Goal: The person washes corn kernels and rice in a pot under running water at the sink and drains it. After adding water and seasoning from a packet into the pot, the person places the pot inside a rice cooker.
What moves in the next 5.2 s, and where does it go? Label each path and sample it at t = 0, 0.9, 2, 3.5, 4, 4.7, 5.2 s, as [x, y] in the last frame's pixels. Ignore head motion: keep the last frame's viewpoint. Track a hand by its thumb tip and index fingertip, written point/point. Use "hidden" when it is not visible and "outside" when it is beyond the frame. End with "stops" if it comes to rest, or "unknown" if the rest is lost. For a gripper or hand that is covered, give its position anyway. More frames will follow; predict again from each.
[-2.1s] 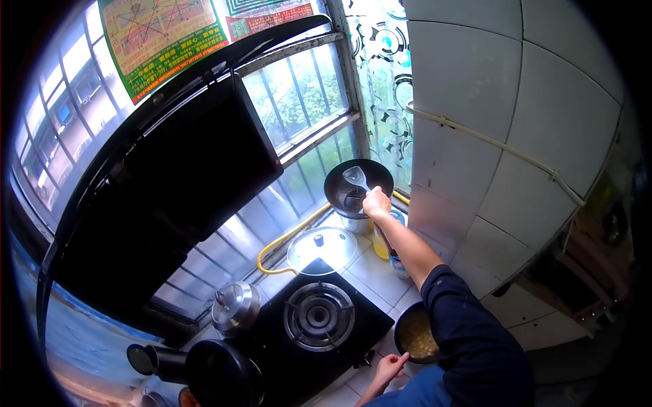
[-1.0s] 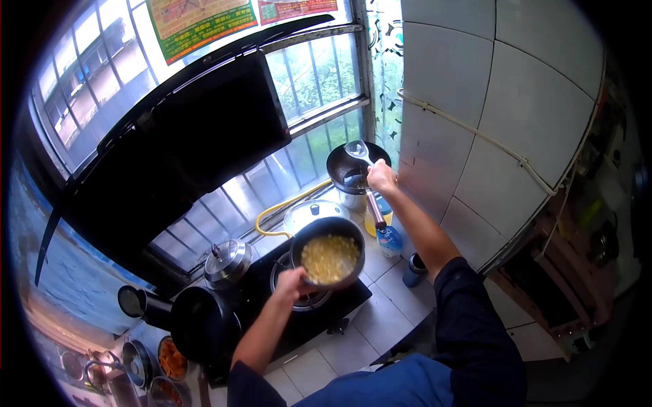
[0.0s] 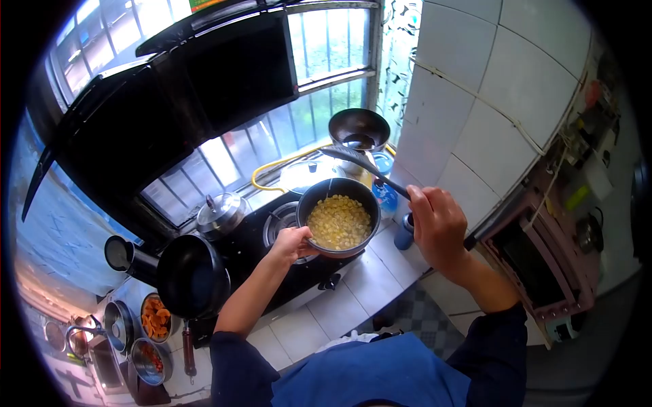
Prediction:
dark rice cooker pot with corn: [338, 218] [393, 273] [391, 277] stops
dark plastic spatula: [385, 179] [426, 275] [418, 280] [391, 259] [360, 130] [360, 133] [363, 139]
left hand: [311, 234]/[312, 233] [368, 290]/[369, 289] [370, 290]/[371, 291] [366, 296]/[363, 297] [358, 294]/[361, 295] [346, 290]/[350, 290] [360, 292]/[359, 291]
right hand: [418, 204]/[415, 193] [449, 292]/[446, 282] [435, 296]/[433, 288] [403, 274]/[398, 275] [365, 153]/[366, 146] [363, 141]/[365, 138] [389, 166]/[390, 164]

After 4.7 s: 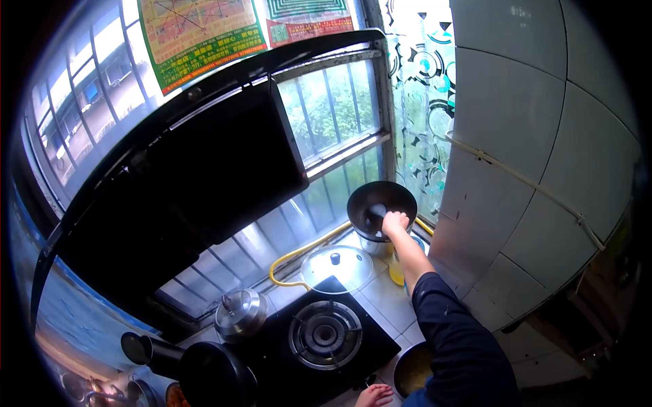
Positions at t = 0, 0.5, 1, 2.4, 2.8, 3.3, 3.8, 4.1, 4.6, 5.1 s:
blue and white seasoning packet: [418, 291] [418, 291] [419, 290] [481, 402] [478, 403] [487, 403] outside [495, 363] [422, 291] [423, 287]
left hand: [382, 387]/[386, 386] [398, 392]/[397, 389] [396, 405]/[399, 401] outside/[403, 404] outside/[396, 406] outside outside outside/[396, 406] [401, 399]/[399, 395] [403, 387]/[403, 389]
right hand: [388, 223]/[390, 218] [426, 273]/[426, 269] [413, 305]/[416, 306] [492, 396]/[497, 394] [493, 395]/[493, 394] [503, 393]/[503, 392] [497, 400]/[498, 399] [512, 367]/[505, 365] [429, 299]/[426, 302] [483, 383]/[493, 376]

